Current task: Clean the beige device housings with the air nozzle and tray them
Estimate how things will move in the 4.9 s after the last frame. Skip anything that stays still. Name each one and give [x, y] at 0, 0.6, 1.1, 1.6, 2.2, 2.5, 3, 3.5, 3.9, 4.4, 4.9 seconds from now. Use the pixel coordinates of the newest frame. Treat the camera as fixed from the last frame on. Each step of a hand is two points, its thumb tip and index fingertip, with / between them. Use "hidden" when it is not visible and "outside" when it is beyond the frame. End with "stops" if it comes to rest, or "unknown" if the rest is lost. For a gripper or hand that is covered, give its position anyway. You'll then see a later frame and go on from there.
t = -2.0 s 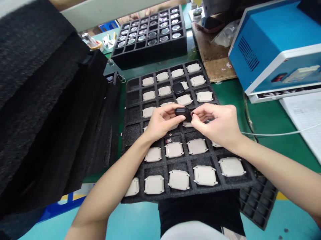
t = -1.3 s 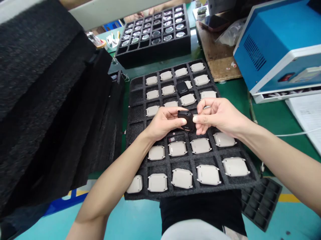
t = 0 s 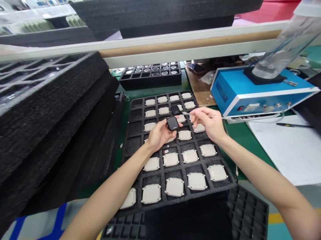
black smartwatch housing: [173, 123] [181, 125] [183, 126] [182, 126] [184, 127] stops
air nozzle with clear hose: [226, 118] [224, 129] [222, 130] [220, 130] [231, 131] stops
left hand: [170, 119]/[179, 118] [181, 129]/[184, 124] [183, 131]/[186, 124] [183, 131]/[186, 124] [182, 132]/[185, 124] stops
right hand: [195, 113]/[193, 116] [194, 123]/[194, 123] [198, 119]/[196, 127] stops

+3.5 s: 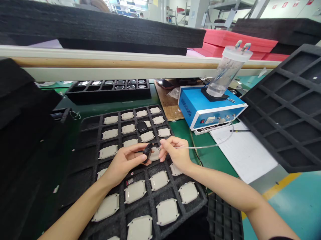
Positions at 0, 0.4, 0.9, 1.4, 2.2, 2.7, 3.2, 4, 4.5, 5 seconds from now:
black smartwatch housing: [147, 151] [147, 151] [148, 152] [148, 153] [147, 151] [146, 152] [131, 144] [113, 166] stops
black smartwatch housing: [142, 127] [142, 127] [142, 127] [142, 127] [142, 127] [142, 127] [142, 127] [141, 128] [149, 149] [149, 152]
left hand: [149, 156]/[152, 146] [148, 156]/[151, 146] [148, 157]/[152, 147] [148, 158]/[152, 147] [148, 151]/[148, 149] [149, 152]/[148, 149] [135, 147]/[134, 144] [148, 135]/[145, 124] [153, 158]/[153, 143] [151, 165]/[146, 150]
right hand: [161, 140]/[161, 149] [161, 141]/[162, 149] [161, 141]/[161, 150] [161, 141]/[162, 150] [151, 150]/[151, 148] [152, 151]/[153, 151] [162, 142]/[161, 143] [162, 142]/[161, 142] [160, 150]/[159, 151] [155, 152]/[155, 147]

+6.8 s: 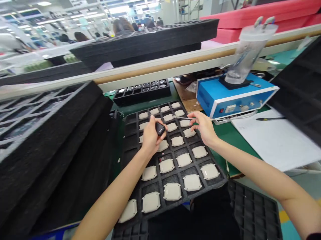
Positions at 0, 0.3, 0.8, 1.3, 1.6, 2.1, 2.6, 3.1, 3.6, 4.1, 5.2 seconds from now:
black smartwatch housing: [160, 128] [164, 130] [169, 135] [170, 134] [171, 134] [171, 135] [170, 133] [170, 134] [170, 134] [165, 129] hidden
air nozzle with clear hose: [216, 119] [213, 123] [206, 126] [202, 125] [201, 125] [202, 125] [209, 124] [208, 124] [208, 124] [211, 124] [209, 123]
left hand: [156, 114]/[162, 125] [170, 125]/[168, 128] [175, 136]/[176, 129] [175, 135]/[176, 132] [175, 135]/[176, 132] [176, 135]/[177, 132] [177, 133]/[176, 131] [177, 134]/[176, 132] [177, 134]/[176, 131] [173, 128]/[171, 128] [140, 14]/[139, 21]
right hand: [194, 114]/[190, 118] [189, 118]/[184, 121] [181, 128]/[179, 130] [179, 128]/[178, 132] [179, 128]/[178, 131] [180, 128]/[179, 131] [180, 128]/[179, 130] [180, 127]/[178, 131] [180, 127]/[179, 131] [183, 124]/[181, 126] [179, 124]/[177, 131]

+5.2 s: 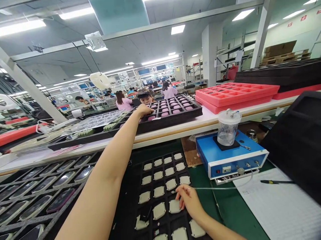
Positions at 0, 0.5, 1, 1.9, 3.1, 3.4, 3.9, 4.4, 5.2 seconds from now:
black smartwatch housing: [145, 214] [145, 214] [145, 214] hidden [151, 203] [152, 204] [152, 204] [152, 203] [145, 213]
air nozzle with clear hose: [207, 189] [208, 189] [213, 199] [211, 203] stops
left hand: [154, 105]/[153, 106] [153, 105]/[152, 106] [151, 111]/[153, 106] [151, 213]/[149, 210] [154, 205]/[151, 199] [155, 206]/[152, 200] [156, 206]/[152, 201] [156, 206]/[152, 201] [148, 204]/[157, 201]
right hand: [177, 187]/[176, 192] [177, 188]/[176, 193] [180, 189]/[178, 187] [160, 231]/[161, 234] [156, 197]/[163, 195] [155, 200]/[162, 198] [155, 200]/[162, 198] [157, 199]/[160, 200] [158, 221]/[151, 223]

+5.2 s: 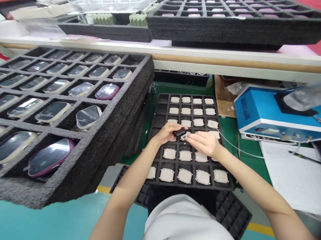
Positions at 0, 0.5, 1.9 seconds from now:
black smartwatch housing: [180, 133] [179, 133] [183, 125]
right hand: [191, 142]/[187, 141] [188, 140]/[182, 140] [187, 131]/[184, 126]

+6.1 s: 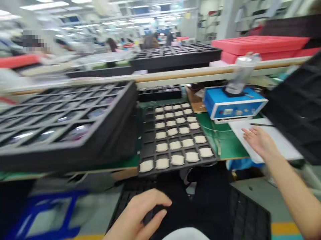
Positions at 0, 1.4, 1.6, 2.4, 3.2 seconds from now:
air nozzle with clear hose: [216, 130] [208, 119] [210, 119] [209, 123] [210, 124]
beige smartwatch housing: hidden hidden [157, 148] [179, 122] [179, 122]
right hand: [251, 129]/[252, 130] [189, 116]/[187, 117] [190, 115]/[188, 116] [191, 118]/[191, 118] [192, 118]/[192, 120]

